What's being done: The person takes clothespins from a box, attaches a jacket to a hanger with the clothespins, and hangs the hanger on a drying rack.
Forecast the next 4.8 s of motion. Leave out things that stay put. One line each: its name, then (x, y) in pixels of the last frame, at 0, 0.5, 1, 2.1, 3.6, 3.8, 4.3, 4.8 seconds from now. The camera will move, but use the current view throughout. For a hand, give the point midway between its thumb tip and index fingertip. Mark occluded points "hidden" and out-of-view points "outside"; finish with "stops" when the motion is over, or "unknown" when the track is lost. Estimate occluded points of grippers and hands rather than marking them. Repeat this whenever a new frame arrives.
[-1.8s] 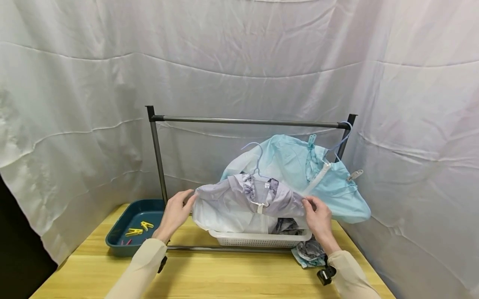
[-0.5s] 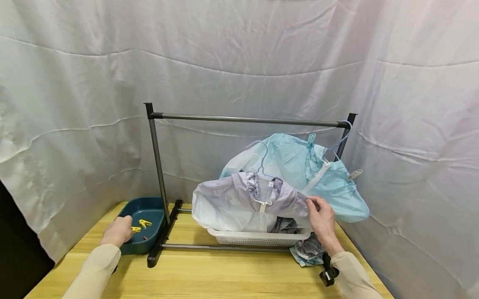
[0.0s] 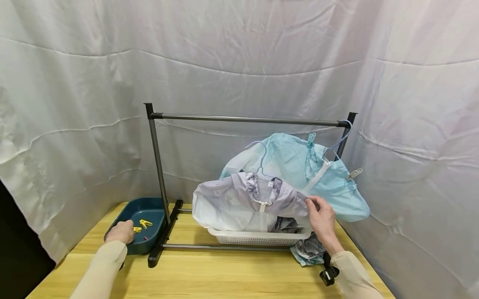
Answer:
red clothespin: hidden hidden hidden (165, 218) (201, 188) (210, 184) (234, 176) (253, 177)
left hand: (132, 233) (134, 231) (138, 225) (168, 209) (204, 187) (211, 183) (235, 177) (254, 178)

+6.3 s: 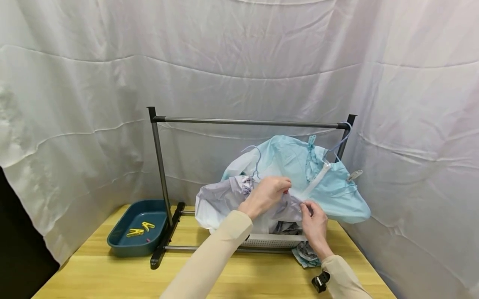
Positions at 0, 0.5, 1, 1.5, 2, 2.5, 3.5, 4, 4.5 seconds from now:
lavender and white jacket: (266, 218) (267, 217) (265, 216) (263, 213) (254, 209) (251, 206) stops
left hand: (288, 192) (285, 191) (286, 187) (277, 184) (254, 190) (232, 203) (195, 218) (178, 218) (151, 217)

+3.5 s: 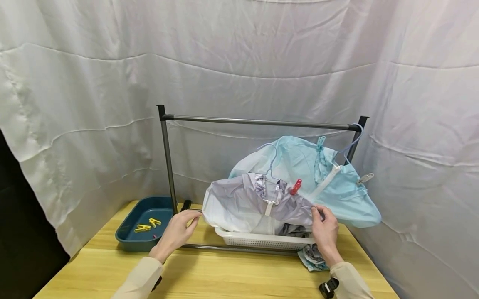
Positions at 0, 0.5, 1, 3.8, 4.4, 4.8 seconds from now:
yellow clothespin: (142, 228) (142, 228) hidden hidden (152, 218) (158, 213)
left hand: (202, 217) (184, 216) (157, 215) unknown

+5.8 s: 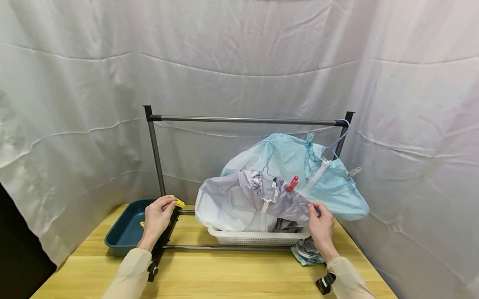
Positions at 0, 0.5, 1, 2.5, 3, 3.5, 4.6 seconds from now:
lavender and white jacket: (250, 203) (250, 203) (250, 203) (251, 204) (251, 205) (252, 204) (289, 182)
light blue hanger: (266, 165) (267, 165) (266, 166) (265, 168) (264, 168) (266, 167) (324, 137)
red clothespin: (293, 184) (293, 184) (293, 184) (291, 185) (291, 185) (292, 184) (343, 164)
yellow clothespin: (179, 203) (189, 195) (200, 186) (231, 174) (236, 177) (237, 173) (294, 134)
left hand: (177, 200) (186, 192) (198, 183) (229, 171) (235, 175) (233, 172) (221, 209)
right hand: (309, 203) (310, 203) (310, 204) (308, 204) (308, 203) (309, 203) (356, 189)

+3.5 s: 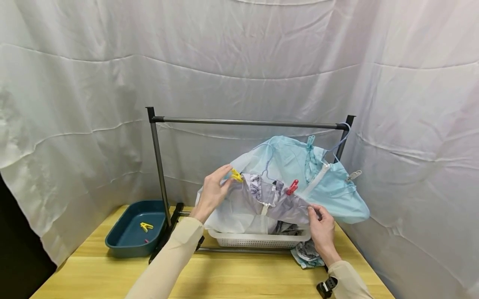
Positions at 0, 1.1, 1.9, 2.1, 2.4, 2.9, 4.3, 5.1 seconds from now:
lavender and white jacket: (252, 207) (289, 184) (292, 190) stops
light blue hanger: (266, 169) (325, 139) (332, 150) (327, 149) (323, 148) stops
red clothespin: (293, 187) (344, 167) (349, 173) (345, 174) stops
yellow clothespin: (237, 175) (294, 137) (302, 144) (298, 145) stops
turquoise and white jacket: (299, 171) (299, 171) (299, 171) (299, 171) (299, 171) (299, 171) (228, 177) (229, 175)
left hand: (234, 174) (222, 212) (221, 223) (222, 230) (222, 235) stops
right hand: (310, 206) (357, 192) (360, 197) (351, 196) (320, 198) (250, 210) (224, 204) (225, 206)

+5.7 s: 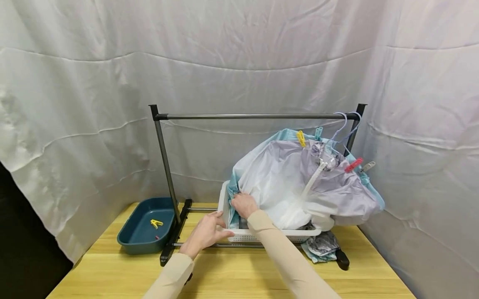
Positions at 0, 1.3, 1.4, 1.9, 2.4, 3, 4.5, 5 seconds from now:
lavender and white jacket: (302, 184) (326, 187) (326, 186) (325, 187) (326, 188) (327, 187) (338, 193) (339, 193)
turquoise and white jacket: (237, 174) (272, 179) (271, 179) (269, 176) (269, 180) (271, 180) (279, 178) (281, 176)
white plastic basket: (268, 233) (259, 217) (258, 216) (259, 217) (258, 218) (252, 212) (238, 210) (238, 210)
left hand: (232, 232) (222, 232) (222, 232) (222, 233) (222, 234) (216, 226) (200, 223) (200, 224)
right hand: (238, 206) (285, 201) (281, 205) (262, 206) (267, 220) (277, 205) (281, 205) (254, 211)

